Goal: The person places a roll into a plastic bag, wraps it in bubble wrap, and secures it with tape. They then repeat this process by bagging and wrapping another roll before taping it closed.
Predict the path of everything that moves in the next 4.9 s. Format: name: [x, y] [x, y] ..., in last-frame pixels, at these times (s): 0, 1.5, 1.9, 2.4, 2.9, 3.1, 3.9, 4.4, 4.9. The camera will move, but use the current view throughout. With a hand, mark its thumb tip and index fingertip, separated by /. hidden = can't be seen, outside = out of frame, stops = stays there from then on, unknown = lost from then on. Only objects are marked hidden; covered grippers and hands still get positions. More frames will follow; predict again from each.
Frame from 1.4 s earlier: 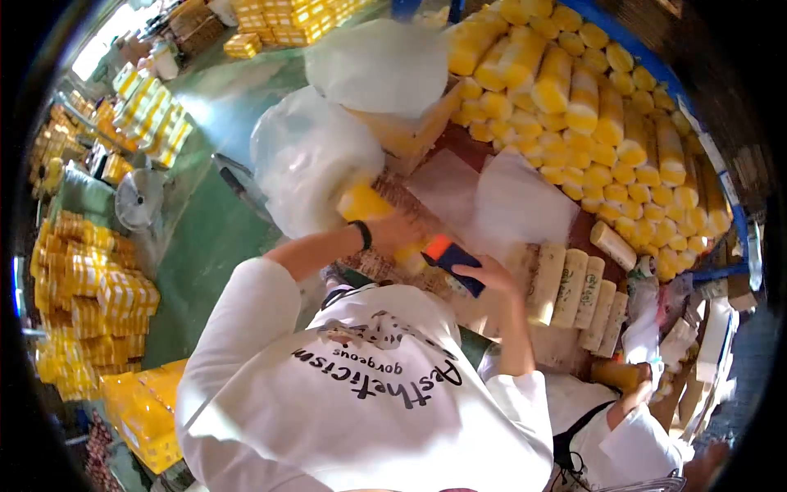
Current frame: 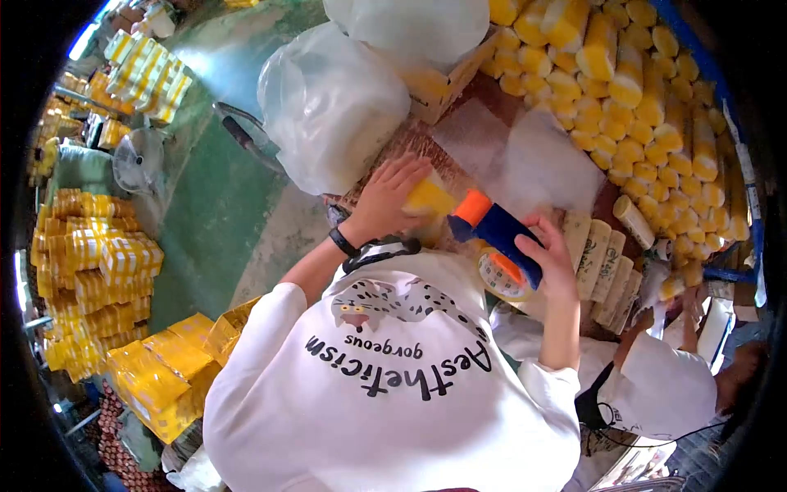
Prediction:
blue and orange tape dispenser: [498, 240] [411, 193] [411, 187] [423, 241] [453, 231] [457, 218] [460, 239] [454, 269] [444, 287]
yellow-taped wrapped roll: [427, 199] [395, 199] [398, 189] [402, 193] [407, 191] [403, 191] [400, 199] stops
left hand: [426, 216]/[429, 166] [402, 148]/[397, 126] [400, 140]/[399, 128] [423, 158]/[422, 153] [388, 168]/[391, 163] [408, 233]/[413, 213] [420, 255]/[420, 219] [412, 252]/[409, 230] [412, 254]/[406, 228]
right hand: [518, 238]/[520, 228] [414, 195]/[430, 191] [415, 180]/[429, 184] [427, 222]/[443, 224] [470, 203]/[463, 216] [472, 192]/[466, 203] [462, 247]/[456, 250] [455, 282]/[455, 278] [445, 293]/[453, 297]

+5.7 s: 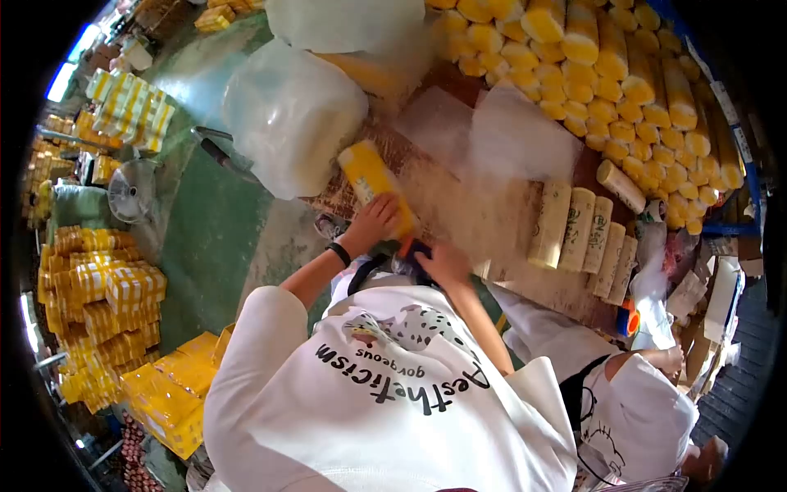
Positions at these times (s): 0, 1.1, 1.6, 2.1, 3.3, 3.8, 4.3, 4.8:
blue and orange tape dispenser: [416, 255] [504, 220] stops
yellow-taped wrapped roll: [376, 188] [365, 188] [459, 116] outside outside stops
large plastic bag of rolls: [295, 117] [295, 117] [295, 117] [295, 117] [295, 111] [330, 137] [344, 146] [335, 151]
left hand: [386, 226]/[399, 212] [360, 196]/[356, 161] [370, 204]/[371, 195] [337, 189]/[336, 187] [267, 100]/[246, 86] [364, 194]/[363, 184] [390, 189]/[391, 174] [423, 259]/[423, 220]
right hand: [418, 255]/[432, 248] [365, 203]/[367, 165] [484, 126]/[470, 125] outside [441, 176]/[439, 176] [393, 132]/[382, 134] [450, 171]/[453, 166] outside

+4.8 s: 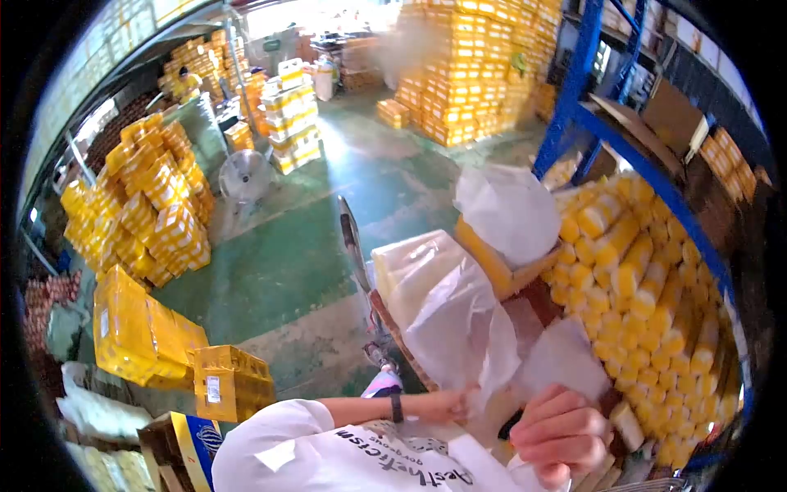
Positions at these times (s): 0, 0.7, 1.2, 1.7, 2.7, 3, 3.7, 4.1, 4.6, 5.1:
large plastic bag of rolls: [443, 307] [442, 302] [437, 298] [437, 296] [435, 295] [433, 299] [427, 290] [428, 287] [430, 295] [424, 282]
left hand: [463, 415]/[481, 390] [454, 378]/[457, 372] [452, 385]/[462, 378] [456, 340]/[450, 338] [435, 305]/[426, 300] [438, 287]/[423, 289] [451, 305]/[443, 307] [464, 351]/[472, 335] [435, 329]/[447, 310] [404, 311]/[411, 281]
right hand: [542, 470]/[530, 447] [459, 386]/[463, 381] [458, 362]/[461, 363] [487, 362]/[480, 362] [452, 362]/[453, 349] [446, 342]/[449, 326] [440, 268]/[442, 260] [448, 268]/[452, 260] [448, 308]/[446, 307] [505, 372]/[469, 377]

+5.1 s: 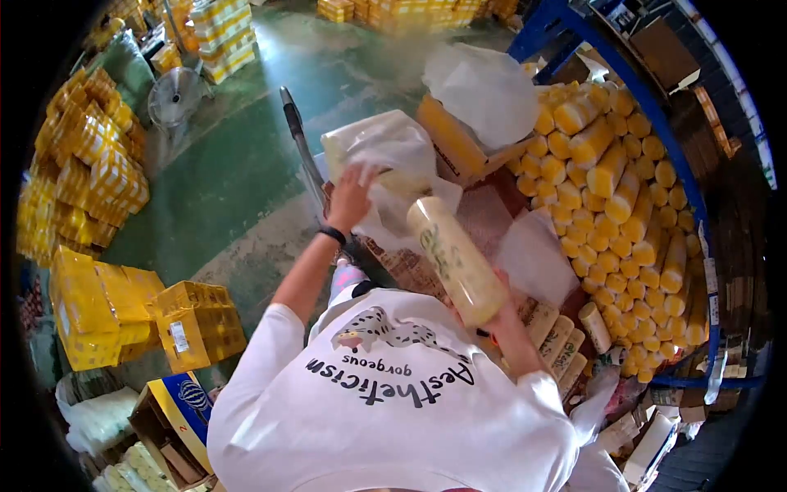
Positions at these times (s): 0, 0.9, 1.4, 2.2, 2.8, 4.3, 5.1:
large plastic bag of rolls: [387, 166] [412, 186] [427, 224] [427, 194] [418, 182] stops
cream roll with green print: [456, 261] [490, 287] [479, 317] [479, 293] [478, 271] [494, 230] [465, 241]
clear bubble wrap pouch: [484, 218] [484, 218] [484, 218] [484, 218] [484, 218] [496, 267] [414, 283]
left hand: [368, 200]/[375, 164] [407, 228]/[417, 223] [375, 223]/[361, 202] [382, 161]/[365, 148] [445, 287]/[461, 279] [476, 276]/[475, 261] [370, 289]/[355, 303]
right hand: [496, 264]/[455, 270] [505, 312]/[489, 310] [493, 302]/[475, 301] [456, 238]/[445, 240] [490, 268]/[471, 265] [502, 245]/[498, 249] [366, 295]/[367, 285]

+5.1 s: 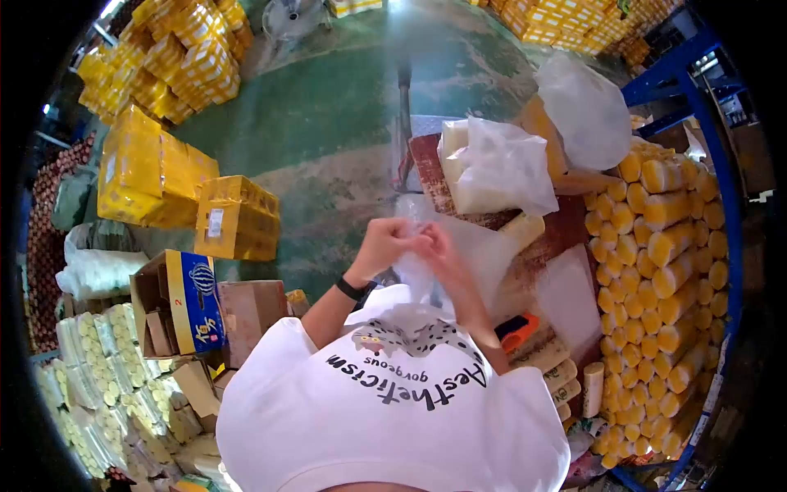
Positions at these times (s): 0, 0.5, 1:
cream roll with green print: [521, 231] [521, 231] [496, 269]
clear bubble wrap pouch: [457, 256] [392, 204] [356, 247]
left hand: [419, 237]/[399, 244] [317, 191]/[309, 201] [353, 177]/[355, 175]
right hand: [413, 239]/[417, 233] [511, 222]/[534, 217] [518, 267]/[506, 258]

